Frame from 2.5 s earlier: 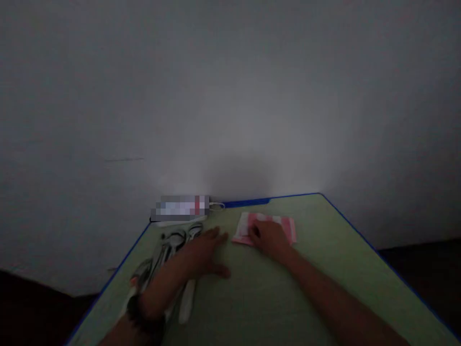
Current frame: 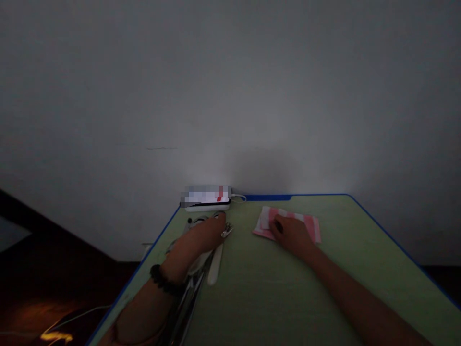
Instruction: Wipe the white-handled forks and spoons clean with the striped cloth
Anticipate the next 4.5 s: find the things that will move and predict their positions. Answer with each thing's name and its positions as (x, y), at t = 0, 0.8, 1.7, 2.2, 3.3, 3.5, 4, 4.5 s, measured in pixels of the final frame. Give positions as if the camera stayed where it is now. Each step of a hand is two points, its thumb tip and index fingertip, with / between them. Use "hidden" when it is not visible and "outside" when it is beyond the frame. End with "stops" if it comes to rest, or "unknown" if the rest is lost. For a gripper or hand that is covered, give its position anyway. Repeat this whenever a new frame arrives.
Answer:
pink and white striped cloth: (287, 224) (298, 220) (316, 222) (296, 207) (280, 221) (283, 221) (284, 222) (279, 225)
white-handled fork: (218, 237) (232, 246) (279, 252) (271, 239) (256, 237) (258, 236) (256, 234) (256, 232)
left hand: (221, 236)/(227, 222) (242, 236)/(246, 226) (283, 256)/(282, 260) (277, 246)/(277, 244) (264, 236)/(261, 232) (267, 235)/(263, 231) stops
right hand: (272, 224)/(277, 230) (273, 219)/(285, 218) (300, 224)/(298, 227) (309, 203)/(300, 200) (286, 229)/(282, 230) (287, 232)/(282, 224) (290, 225)/(282, 222) (291, 228)/(282, 222)

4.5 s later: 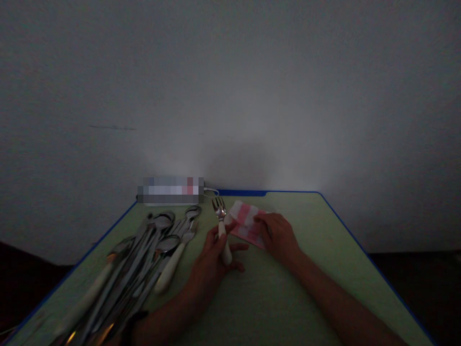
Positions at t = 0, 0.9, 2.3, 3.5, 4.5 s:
pink and white striped cloth: (249, 222) (244, 236) hidden (250, 232) (249, 231)
white-handled fork: (223, 230) (228, 236) (249, 243) (247, 254) (248, 254)
left hand: (230, 234)/(229, 226) (235, 237)/(237, 230) (249, 256)/(254, 252) (251, 264)/(258, 260) (253, 267)/(259, 266)

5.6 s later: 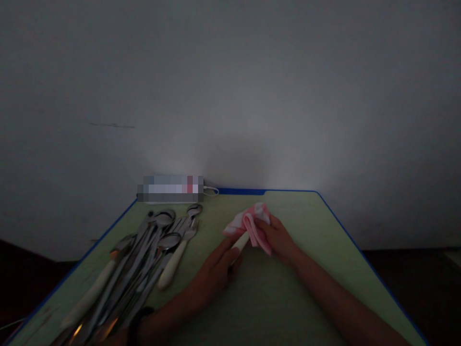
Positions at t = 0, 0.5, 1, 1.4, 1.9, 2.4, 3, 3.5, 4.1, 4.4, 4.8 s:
pink and white striped cloth: (249, 226) (225, 190) (211, 180) (218, 192) (228, 168) (231, 181) (225, 178) (223, 173) (225, 178) (227, 181) (221, 183)
white-handled fork: (242, 240) (208, 205) (194, 193) (195, 194) (213, 188) (210, 189) (205, 187) (202, 185) (203, 184) (205, 189) (205, 191)
left hand: (240, 247)/(246, 241) (211, 215)/(208, 227) (191, 198)/(193, 213) (192, 193)/(197, 202) (214, 191)/(214, 203) (209, 191)/(208, 204) (207, 186)/(214, 198) (202, 183)/(208, 190) (201, 185)/(201, 184) (204, 189)/(208, 195) (205, 190)/(203, 199)
right hand: (256, 219)/(251, 223) (221, 185)/(221, 186) (211, 174)/(212, 181) (215, 190)/(219, 189) (241, 158)/(232, 170) (226, 179)/(229, 180) (225, 177)/(222, 180) (222, 176)/(225, 174) (224, 175)/(227, 185) (225, 173)/(229, 185) (223, 178)/(222, 178)

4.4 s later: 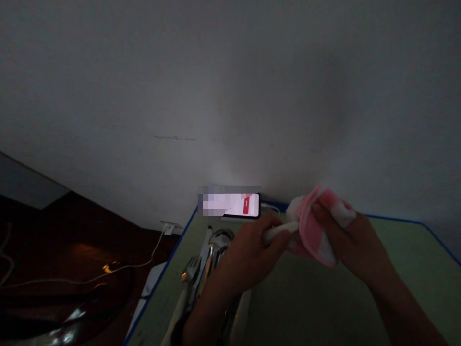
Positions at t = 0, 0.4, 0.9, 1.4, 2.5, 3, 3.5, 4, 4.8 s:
pink and white striped cloth: (317, 222) (310, 225) (325, 227) (339, 268) (353, 289) (351, 273) (340, 274) (342, 281) (341, 273)
white-handled fork: (285, 229) (286, 232) (299, 252) (327, 286) (333, 324) (336, 301) (340, 320) (346, 334) (341, 313)
left hand: (287, 232)/(288, 236) (290, 235)/(281, 240) (317, 259)/(307, 280) (349, 303)/(325, 301) outside/(337, 314) (341, 332)/(327, 296) (347, 343)/(338, 303) outside/(347, 314) (339, 342)/(334, 306)
right hand: (316, 211)/(315, 224) (315, 220)/(306, 213) (326, 224)/(324, 228) (355, 261)/(343, 269) (364, 293)/(350, 273) (364, 270)/(356, 260) (367, 269)/(349, 262) (362, 275)/(337, 271) (354, 267)/(347, 267)

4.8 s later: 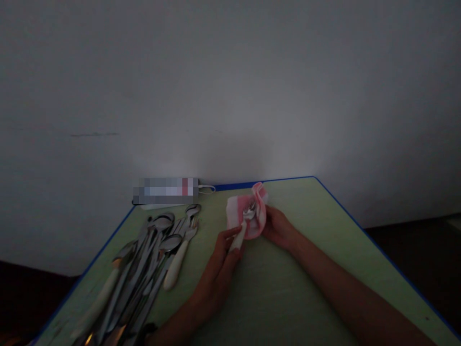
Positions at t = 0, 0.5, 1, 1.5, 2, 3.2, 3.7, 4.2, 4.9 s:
pink and white striped cloth: (249, 211) (244, 211) (249, 209) (246, 210) (249, 213) (249, 216) (261, 214) (265, 210) (247, 212)
white-handled fork: (242, 231) (241, 236) (255, 235) (251, 236) (251, 233) (250, 237) (253, 225) (248, 223) (246, 229)
left hand: (237, 246)/(240, 230) (242, 244)/(242, 228) (251, 254)/(258, 241) (248, 249)/(254, 239) (250, 251)/(246, 278) (252, 254)/(250, 270) (248, 248)/(247, 268) (245, 244)/(246, 262) (245, 244)/(243, 267)
right hand: (257, 204)/(252, 205) (259, 205)/(251, 204) (260, 200)/(254, 206) (255, 207)/(251, 209) (263, 196)/(252, 205) (255, 208)/(252, 210) (266, 197)/(256, 205) (273, 193)/(262, 191) (260, 200)/(250, 207)

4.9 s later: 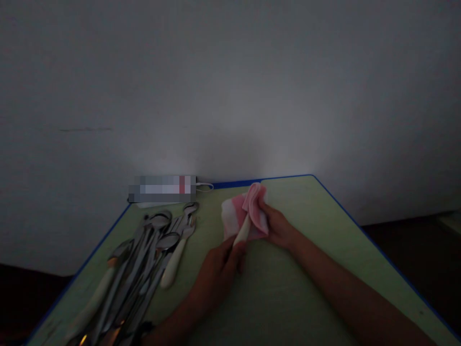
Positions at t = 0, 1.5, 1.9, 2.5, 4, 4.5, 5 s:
pink and white striped cloth: (246, 211) (248, 219) (257, 253) (283, 258) (256, 265) (284, 264) (272, 276)
white-handled fork: (244, 228) (235, 206) (229, 231) (249, 246) hidden (249, 246) (253, 248)
left hand: (244, 244)/(242, 266) (233, 235)/(235, 246) unknown
right hand: (258, 199)/(248, 206) (250, 209)/(247, 219) (250, 249)/(254, 248) (271, 260)/(280, 252) (246, 254)/(248, 253) (274, 257)/(277, 259) (253, 262)/(255, 264)

